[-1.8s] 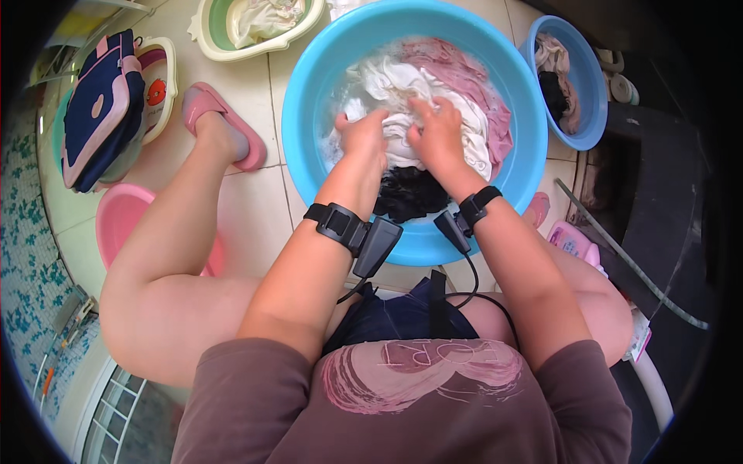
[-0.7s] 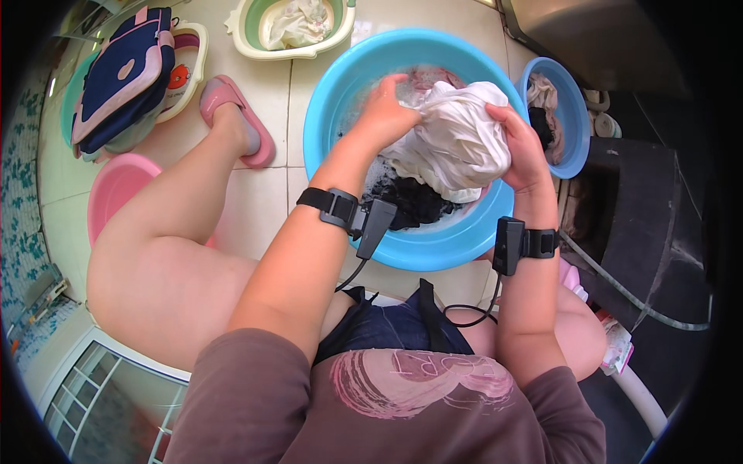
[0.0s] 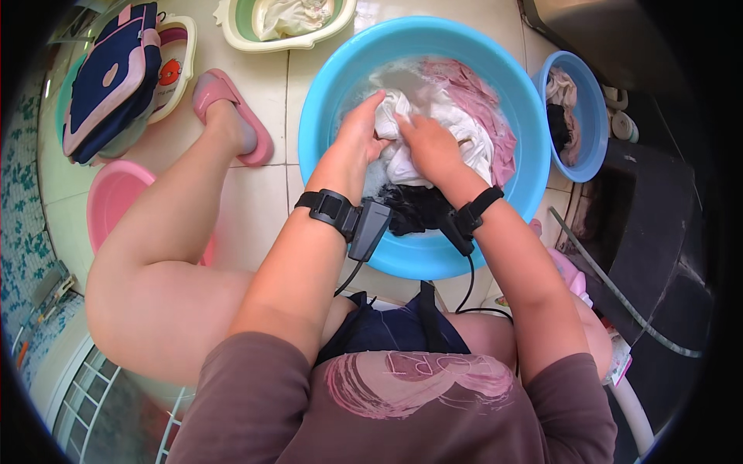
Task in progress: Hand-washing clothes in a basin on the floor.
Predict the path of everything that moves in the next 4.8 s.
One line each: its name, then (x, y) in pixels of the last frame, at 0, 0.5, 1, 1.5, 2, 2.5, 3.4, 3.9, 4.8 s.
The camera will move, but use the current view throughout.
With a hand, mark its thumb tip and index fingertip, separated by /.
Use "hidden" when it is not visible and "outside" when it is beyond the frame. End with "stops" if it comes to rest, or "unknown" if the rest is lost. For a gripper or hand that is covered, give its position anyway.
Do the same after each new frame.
small white garment: (397, 116) (399, 113) (410, 114) (408, 113) (407, 105) (440, 73) (420, 111) (398, 105) (407, 106)
left hand: (383, 88)/(389, 94) (392, 77)/(401, 85) (390, 88)/(401, 91) (389, 79)/(403, 89) (402, 87)/(416, 89) (427, 41)/(440, 51) (362, 66)/(382, 79) (381, 71)/(395, 88) (388, 83)/(386, 89)
right hand: (417, 132)/(408, 108) (392, 116)/(401, 116) (411, 93)/(416, 106) (416, 96)/(417, 89) (421, 91)/(424, 103) (468, 86)/(466, 102) (447, 109)/(445, 94) (399, 102)/(395, 83) (427, 98)/(437, 94)

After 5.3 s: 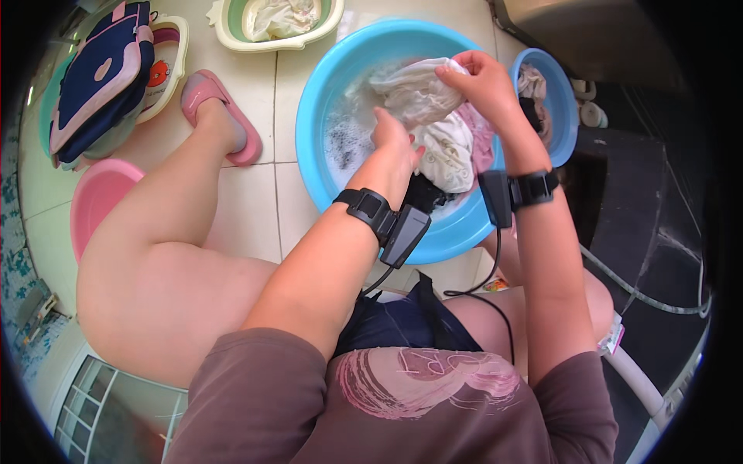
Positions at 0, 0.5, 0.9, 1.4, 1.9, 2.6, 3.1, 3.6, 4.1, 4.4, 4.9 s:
small white garment: (418, 90) (468, 181) (455, 158) (451, 166) (462, 172) (456, 167) (484, 186) (445, 180) (489, 139) (558, 151) (555, 129)
black garment: (426, 194) (426, 194) (426, 194) (426, 194) (426, 194) (426, 194) (426, 194) (426, 194) (426, 194) (426, 194) (401, 200)
left hand: (379, 100)/(394, 118) (422, 86)/(472, 112) (445, 105)/(453, 125) (456, 118)/(438, 135) (476, 144)/(456, 113) (463, 134)/(431, 112) (495, 105)/(484, 124) (467, 153)/(443, 150) (480, 124)/(462, 90) (393, 98)/(365, 78) (362, 152)/(358, 124)
right hand: (439, 78)/(452, 71) (512, 201)/(523, 195) (478, 150)/(429, 143) (457, 152)/(446, 146) (441, 178)/(433, 170) (444, 172)/(426, 170) (480, 178)/(446, 175) (401, 187)/(402, 188) (460, 142)/(471, 139) (558, 137)/(546, 141) (403, 168)/(404, 140)

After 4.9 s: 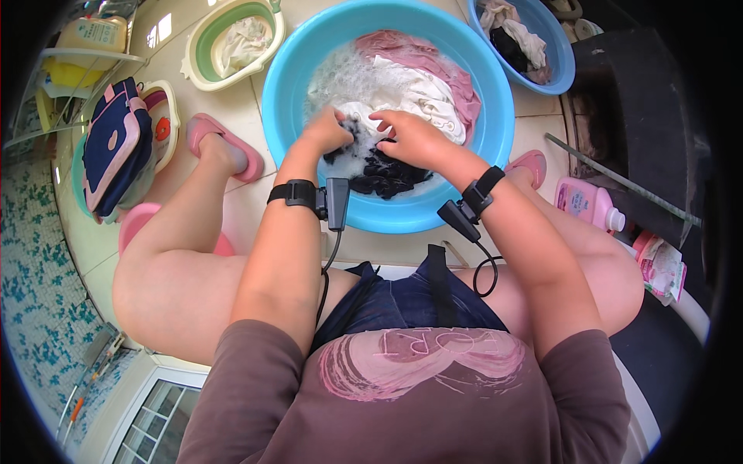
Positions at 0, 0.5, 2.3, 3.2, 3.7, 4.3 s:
large white printed garment: (416, 99) (416, 99) (382, 90) (390, 104) (384, 113) (397, 95)
black garment: (383, 169) (364, 139) (385, 177) stops
left hand: (347, 137)/(336, 114) (352, 80)/(358, 58) (251, 22)/(284, 14) (294, 82)/(298, 68) (378, 130)/(371, 108) (371, 55)/(396, 29)
right hand: (384, 139)/(377, 112) (386, 137)/(387, 112) (445, 137)/(450, 134) (448, 58)/(447, 67) (396, 151)/(397, 153) (423, 52)/(411, 50)

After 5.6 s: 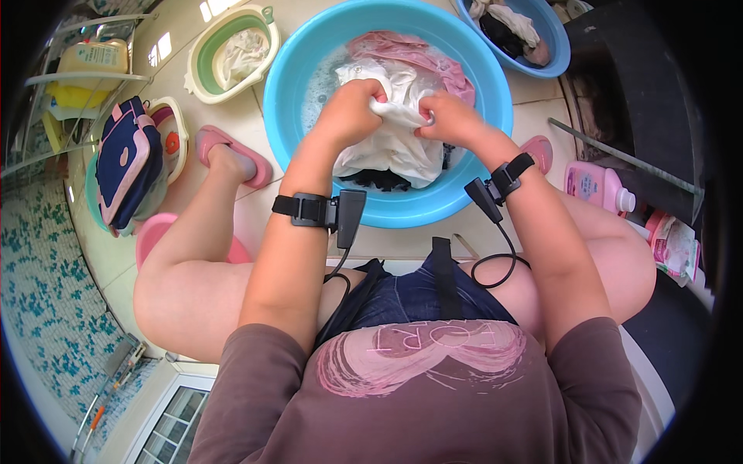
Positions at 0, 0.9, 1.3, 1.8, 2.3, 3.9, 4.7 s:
large white printed garment: (395, 122) (379, 96) (380, 64) outside (433, 3) (373, 62) (371, 63)
left hand: (374, 111)/(378, 98) (306, 70)/(289, 60) outside/(300, 23) unknown
right hand: (421, 135)/(428, 116) (466, 58)/(471, 59) (488, 13)/(464, 15) unknown

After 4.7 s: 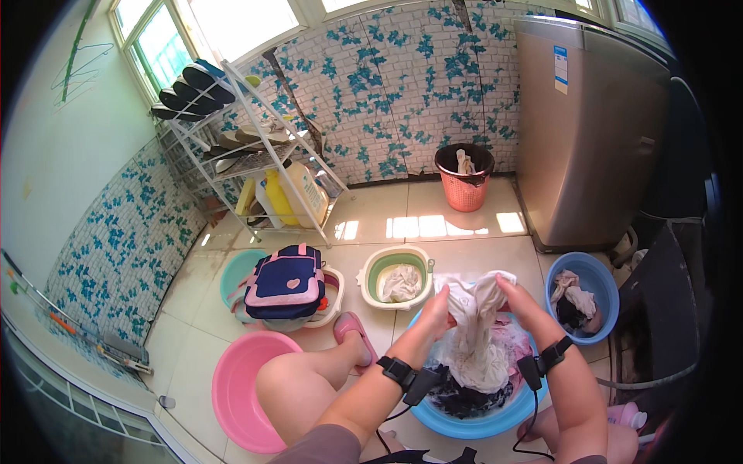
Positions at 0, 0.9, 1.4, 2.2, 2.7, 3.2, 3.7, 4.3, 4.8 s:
large white printed garment: (474, 325) (470, 341) (470, 350) (465, 347) (470, 347) (458, 346) (464, 346) (463, 340) (461, 350)
left hand: (447, 281)/(464, 287) (451, 313)/(461, 318) (451, 323)/(461, 331) (455, 319)/(467, 323) (451, 323)/(450, 338) (441, 309)/(455, 316) (447, 318)/(456, 323) (454, 312)/(459, 324) (450, 325)/(461, 327)
right hand: (498, 274)/(488, 279) (453, 316)/(458, 318) (465, 317)/(474, 315) (458, 316)/(463, 316) (467, 320)/(471, 313) (452, 321)/(450, 319) (444, 332)/(449, 334) (459, 323)/(462, 320) (452, 324)/(456, 327)

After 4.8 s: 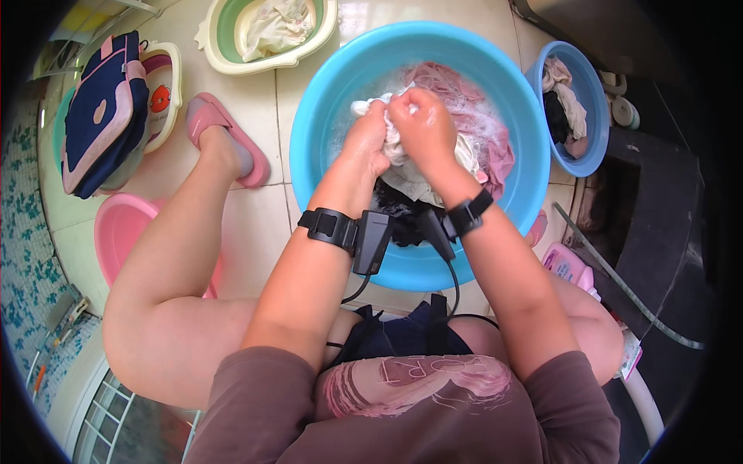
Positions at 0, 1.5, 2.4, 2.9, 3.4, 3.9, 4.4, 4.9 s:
large white printed garment: (406, 145) (438, 158) (417, 184) (453, 177) (400, 162) (395, 164) (400, 151) (394, 156)
left hand: (383, 96)/(402, 100) (401, 183)/(396, 168) (415, 104)/(432, 131) (478, 151)/(471, 100) (365, 100)/(391, 107) (343, 79)/(388, 85) (367, 116)/(356, 115) (389, 83)/(394, 96)
right hand: (393, 102)/(399, 105) (504, 190)/(501, 177) (432, 127)/(430, 121) (506, 120)/(456, 112) (414, 187)/(394, 163) (410, 200)/(410, 161) (441, 144)/(428, 118) (393, 131)/(381, 120)

